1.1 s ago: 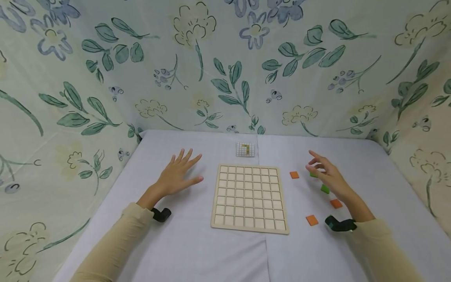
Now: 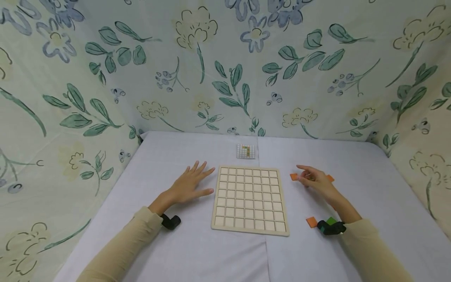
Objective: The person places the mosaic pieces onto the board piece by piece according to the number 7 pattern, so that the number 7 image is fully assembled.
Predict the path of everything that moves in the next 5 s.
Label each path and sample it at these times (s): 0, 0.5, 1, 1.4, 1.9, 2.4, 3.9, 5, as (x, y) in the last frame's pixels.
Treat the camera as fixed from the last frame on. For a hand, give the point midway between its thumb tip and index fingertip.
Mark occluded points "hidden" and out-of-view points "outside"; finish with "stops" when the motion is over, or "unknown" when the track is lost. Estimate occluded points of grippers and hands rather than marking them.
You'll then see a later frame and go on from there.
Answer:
orange square mosaic tile: (295, 177) (295, 177) (294, 177) (294, 177) (296, 174) (289, 169) (258, 167) (240, 175)
right hand: (302, 172) (300, 175) (300, 177) (301, 178) (301, 176) (296, 171) (264, 169) (244, 177)

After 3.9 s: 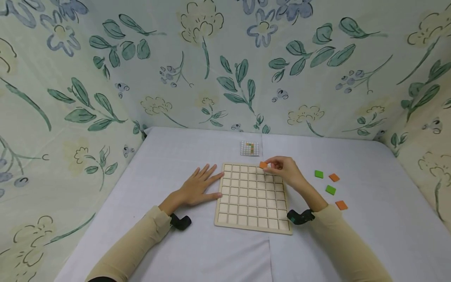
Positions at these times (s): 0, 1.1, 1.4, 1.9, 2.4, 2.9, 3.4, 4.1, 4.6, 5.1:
orange square mosaic tile: (263, 165) (244, 173) stops
right hand: (268, 167) (248, 175) (248, 176) (248, 177) (257, 169) (282, 165) (303, 166) (323, 169) (327, 173) (325, 176)

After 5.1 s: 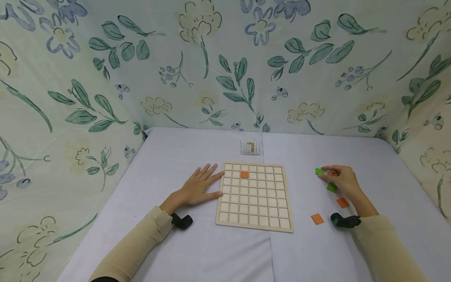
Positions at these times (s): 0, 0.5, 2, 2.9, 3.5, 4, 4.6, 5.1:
green square mosaic tile: (320, 172) (320, 171) (300, 162) (268, 165) (255, 171) (253, 174) stops
right hand: (326, 174) (327, 173) (306, 164) (274, 168) (259, 173) (258, 176) (257, 176) (268, 168)

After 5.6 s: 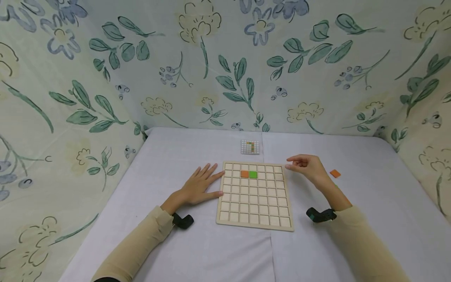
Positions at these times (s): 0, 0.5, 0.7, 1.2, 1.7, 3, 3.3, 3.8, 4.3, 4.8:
orange square mosaic tile: (335, 173) (335, 173) (335, 173) (335, 173) (335, 173) (335, 173) (336, 172) (336, 168) (329, 165) (318, 164)
right hand: (291, 164) (313, 164) (321, 163) (338, 165) (343, 171) (342, 176) (343, 175) (342, 172) (335, 167) (323, 166)

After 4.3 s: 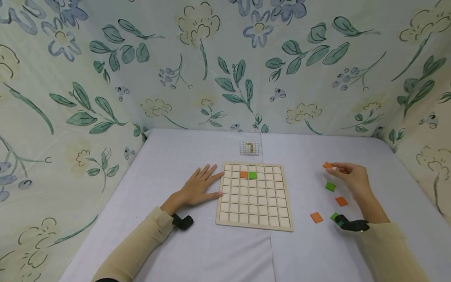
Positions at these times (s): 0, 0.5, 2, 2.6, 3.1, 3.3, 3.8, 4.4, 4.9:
orange square mosaic tile: (328, 165) (316, 164) (273, 168) (264, 171) (261, 174) stops
right hand: (334, 168) (322, 166) (278, 169) (269, 173) (266, 175) (266, 175) (265, 176) (269, 173) (286, 171)

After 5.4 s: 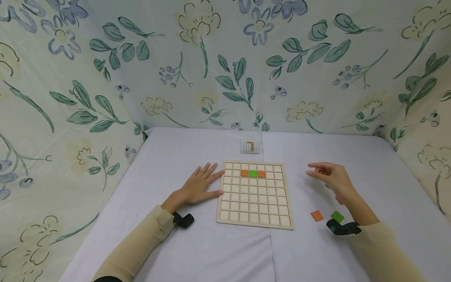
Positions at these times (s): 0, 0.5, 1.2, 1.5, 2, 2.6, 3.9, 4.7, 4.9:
green square mosaic tile: (330, 185) (330, 185) (330, 185) (330, 184) (330, 184) (332, 179) (300, 172) (274, 174) (270, 176)
right hand: (312, 169) (330, 175) (338, 183) (337, 186) (337, 188) (338, 181) (305, 174) (279, 176) (273, 177)

